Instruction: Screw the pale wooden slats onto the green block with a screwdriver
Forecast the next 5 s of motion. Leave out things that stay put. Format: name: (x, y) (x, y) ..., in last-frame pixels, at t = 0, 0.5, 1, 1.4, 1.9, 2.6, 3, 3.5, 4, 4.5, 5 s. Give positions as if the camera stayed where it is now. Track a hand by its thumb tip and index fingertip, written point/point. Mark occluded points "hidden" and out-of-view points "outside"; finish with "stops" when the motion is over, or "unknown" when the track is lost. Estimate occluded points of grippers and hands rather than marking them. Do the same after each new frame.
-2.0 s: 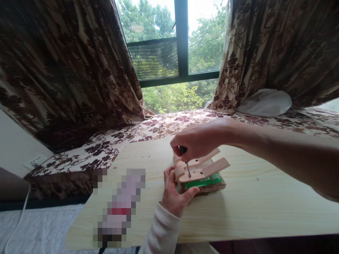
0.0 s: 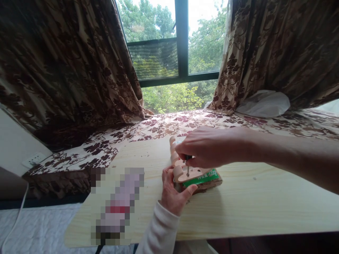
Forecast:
right hand: (192, 158)/(192, 160) (189, 159)/(191, 161) (188, 162)/(194, 165) (190, 161)/(191, 161) (197, 160)/(195, 161) (190, 158)/(190, 161) (192, 159)/(195, 159) (197, 159)/(195, 159) (193, 159)/(200, 157) (188, 155)/(196, 157) (187, 155)/(195, 157)

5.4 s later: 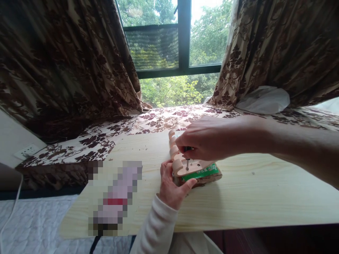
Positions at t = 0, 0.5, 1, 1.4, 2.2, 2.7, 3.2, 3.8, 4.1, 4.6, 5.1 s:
right hand: (188, 150)/(196, 153) (189, 153)/(200, 155) (190, 150)/(194, 155) (191, 155)/(193, 158) (189, 150)/(196, 153) (193, 154)/(199, 156) (193, 154)/(198, 158) (191, 155)/(200, 158) (194, 155)/(196, 155) (192, 153)/(199, 155) (188, 152)/(196, 154)

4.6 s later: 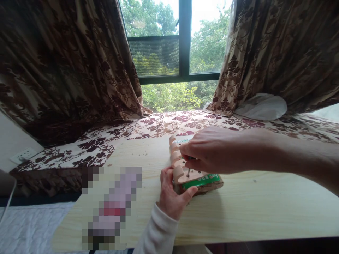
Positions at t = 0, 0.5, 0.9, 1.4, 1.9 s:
black-handled screwdriver: (190, 161) (187, 161) (187, 161) (187, 162) (183, 139)
left hand: (194, 186)/(181, 173) (193, 186)/(180, 171) (194, 187)/(181, 172) (194, 186)/(180, 171) (186, 166)/(179, 155)
right hand: (194, 160)/(201, 163) (189, 159)/(197, 161) (187, 159)/(195, 162) (184, 158)/(190, 158) (178, 132)/(181, 135)

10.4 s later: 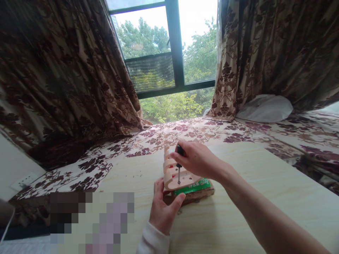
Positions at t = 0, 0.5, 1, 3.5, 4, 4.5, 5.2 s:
black-handled screwdriver: (180, 161) (179, 161) (180, 161) (177, 166) (179, 165) (179, 164) (175, 168)
right hand: (173, 155)/(180, 156) (174, 156)/(181, 157) (174, 155)/(180, 156) (173, 168)/(179, 168) (175, 161)/(176, 161) (173, 158)/(178, 159) (173, 169)/(172, 165)

